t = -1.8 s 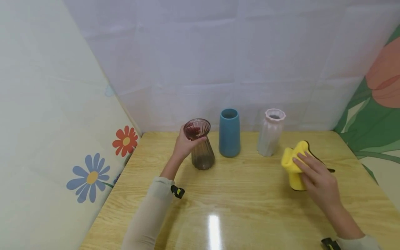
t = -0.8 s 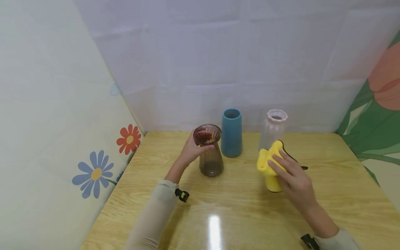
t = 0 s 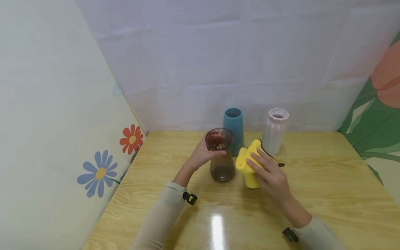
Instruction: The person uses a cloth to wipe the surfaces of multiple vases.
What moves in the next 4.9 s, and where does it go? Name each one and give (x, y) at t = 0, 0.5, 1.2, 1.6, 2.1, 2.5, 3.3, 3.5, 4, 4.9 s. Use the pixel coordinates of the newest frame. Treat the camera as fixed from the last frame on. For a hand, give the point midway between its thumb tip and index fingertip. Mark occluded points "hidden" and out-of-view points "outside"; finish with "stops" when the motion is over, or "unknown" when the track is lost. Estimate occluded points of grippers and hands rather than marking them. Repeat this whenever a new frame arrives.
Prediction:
purple glass vase: (221, 156) (227, 155) (229, 153) (229, 155) (230, 156) (230, 157) (228, 156) stops
yellow cloth with black trim: (251, 163) (241, 163) (237, 167) (238, 175) (239, 183) (239, 188) (243, 164) (239, 166) (237, 173) (236, 188)
left hand: (215, 140) (223, 141) (223, 139) (222, 139) (222, 139) (223, 140) (221, 140) (223, 139) (219, 138) (217, 137)
right hand: (243, 166) (230, 164) (224, 166) (223, 171) (223, 177) (224, 182) (227, 161) (225, 162) (222, 169) (222, 180)

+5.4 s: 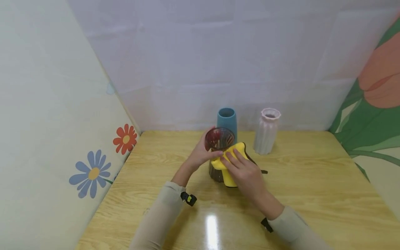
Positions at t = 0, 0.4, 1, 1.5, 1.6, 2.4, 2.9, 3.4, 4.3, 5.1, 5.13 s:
yellow cloth with black trim: (231, 164) (228, 167) (229, 176) (230, 183) (230, 185) (231, 163) (229, 167) (229, 174) (234, 169) (229, 166) (229, 166)
right hand: (218, 161) (213, 163) (213, 172) (214, 179) (215, 179) (218, 161) (216, 165) (214, 171) (223, 167) (216, 163) (216, 163)

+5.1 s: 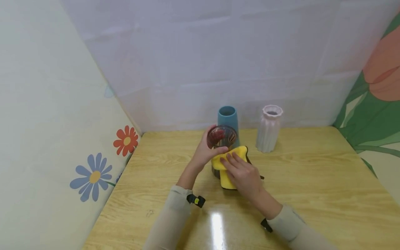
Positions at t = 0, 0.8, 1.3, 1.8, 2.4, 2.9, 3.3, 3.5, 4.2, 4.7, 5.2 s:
yellow cloth with black trim: (231, 166) (232, 178) (232, 185) (234, 160) (229, 163) (230, 171) (230, 180) (231, 181) (235, 168) (231, 163) (230, 169)
right hand: (217, 164) (215, 173) (217, 179) (220, 159) (215, 161) (214, 168) (214, 174) (214, 176) (223, 165) (219, 162) (215, 165)

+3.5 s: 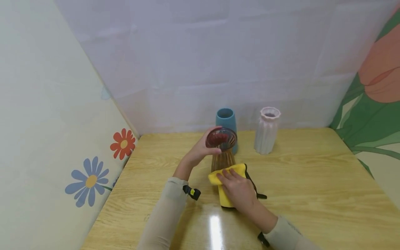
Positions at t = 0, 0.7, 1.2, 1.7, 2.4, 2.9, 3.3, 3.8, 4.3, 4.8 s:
yellow cloth with black trim: (229, 184) (234, 170) (230, 166) (229, 171) (229, 178) (230, 179) (231, 162) (225, 164) (226, 172) (227, 180)
left hand: (214, 137) (213, 138) (214, 138) (213, 138) (212, 137) (209, 137) (205, 136) (209, 137) stops
right hand: (213, 178) (222, 168) (217, 164) (214, 167) (212, 173) (218, 171) (218, 160) (211, 163) (210, 172) (211, 178)

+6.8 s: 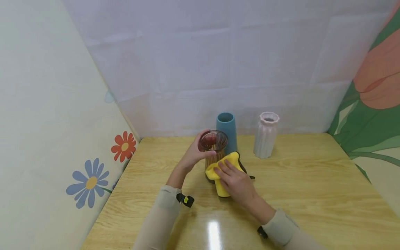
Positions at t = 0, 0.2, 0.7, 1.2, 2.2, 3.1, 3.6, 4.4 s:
yellow cloth with black trim: (224, 174) (225, 177) (226, 186) (230, 162) (225, 171) (227, 186) (229, 165) (223, 171)
right hand: (211, 173) (211, 176) (211, 182) (218, 163) (212, 171) (212, 182) (217, 166) (211, 170)

